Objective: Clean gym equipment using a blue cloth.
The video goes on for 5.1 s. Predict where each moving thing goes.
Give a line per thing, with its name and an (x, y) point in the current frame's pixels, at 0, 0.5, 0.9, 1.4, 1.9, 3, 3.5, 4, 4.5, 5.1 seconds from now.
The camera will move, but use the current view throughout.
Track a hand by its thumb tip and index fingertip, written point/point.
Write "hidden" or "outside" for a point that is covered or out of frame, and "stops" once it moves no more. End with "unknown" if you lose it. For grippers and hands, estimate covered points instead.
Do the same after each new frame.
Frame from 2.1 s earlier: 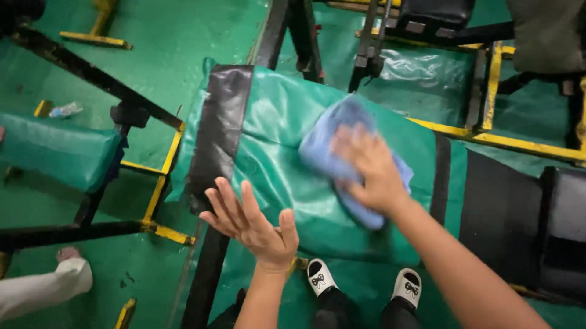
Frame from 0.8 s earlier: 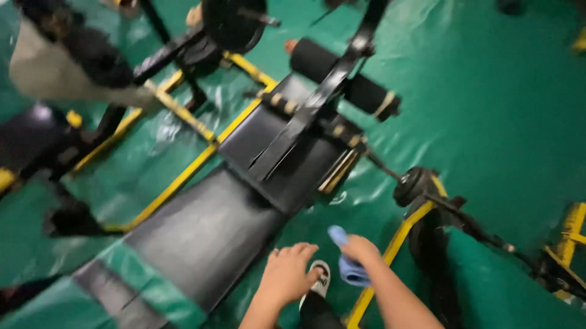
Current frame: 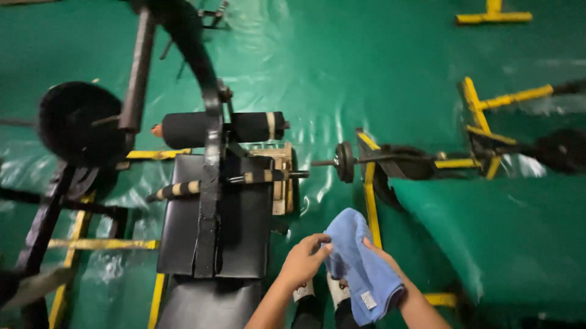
blue cloth: (362, 265) (496, 268) (538, 260) outside outside (499, 224) (451, 201) (411, 195) (460, 209) (551, 285)
left hand: (331, 249)/(328, 239) (353, 249)/(350, 238) (467, 287)/(470, 258) (511, 307)/(512, 244) (506, 301)/(500, 252) (423, 221)/(409, 212) (398, 207)/(387, 201) (404, 202)/(395, 196) (411, 213)/(396, 200) (489, 237)/(478, 212)
right hand: (367, 242)/(347, 244) (477, 261)/(499, 247) (523, 264)/(542, 244) outside outside (485, 232)/(468, 211) (438, 207)/(425, 196) (398, 186)/(396, 187) (441, 219)/(430, 201) (528, 291)/(524, 259)

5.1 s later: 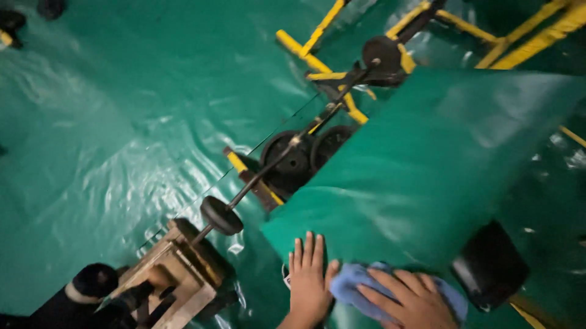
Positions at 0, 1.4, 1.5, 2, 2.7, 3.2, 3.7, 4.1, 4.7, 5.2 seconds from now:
blue cloth: (394, 292) (579, 90) outside (564, 87) (566, 90) (546, 280) (444, 296) (491, 272) (502, 270) (504, 275)
left hand: (335, 261)/(316, 235) (526, 149)/(536, 120) (517, 152)/(525, 125) (524, 143)/(517, 122) (544, 151)/(546, 115) (576, 287)/(527, 218) (434, 291)/(418, 276) (475, 274)/(448, 265) (459, 259)/(438, 246) (464, 263)/(439, 250)
right hand: (382, 313)/(362, 281) (578, 93)/outside (585, 76)/outside (530, 99)/(529, 76) (528, 86)/(529, 70) (557, 258)/(522, 239) (466, 300)/(450, 283) (527, 260)/(532, 243) (487, 262)/(493, 238) (495, 268)/(495, 248)

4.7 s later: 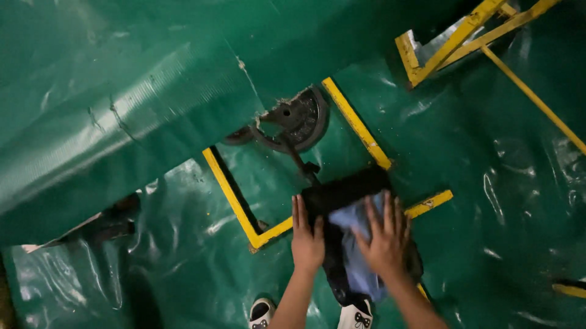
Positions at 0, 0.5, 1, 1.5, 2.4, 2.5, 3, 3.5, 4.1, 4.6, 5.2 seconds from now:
blue cloth: (364, 242) (364, 248) (358, 229) (409, 274) (395, 227) (386, 205) (376, 264) (359, 278) (382, 244) outside outside
left hand: (318, 217)/(299, 195) (327, 226)/(299, 201) (325, 235)/(300, 209) (337, 275)/(311, 255) (347, 273)/(318, 260) (352, 276)/(322, 260) (342, 281)/(321, 263) (335, 297)/(322, 282) (344, 295)/(327, 240) outside outside
right hand: (352, 229)/(366, 198) (360, 239)/(360, 209) (329, 217)/(336, 188) (416, 258)/(428, 237) (404, 181)/(402, 184) (391, 171)/(394, 174) (369, 272)/(354, 249) (336, 295)/(318, 272) (361, 233)/(365, 209) outside outside

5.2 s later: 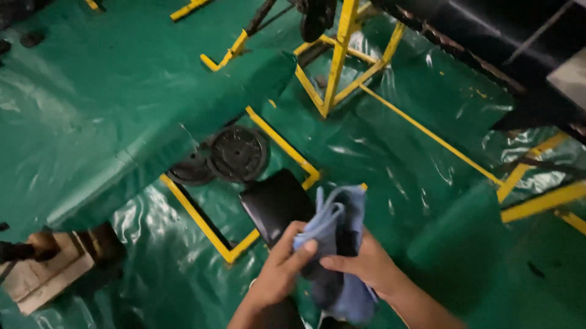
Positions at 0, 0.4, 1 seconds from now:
blue cloth: (337, 249) (261, 230) (194, 224)
left hand: (315, 245)/(315, 236) (232, 195)/(229, 186) (163, 214)/(173, 211)
right hand: (327, 262)/(328, 222) (275, 221)/(272, 217) (198, 209)/(200, 207)

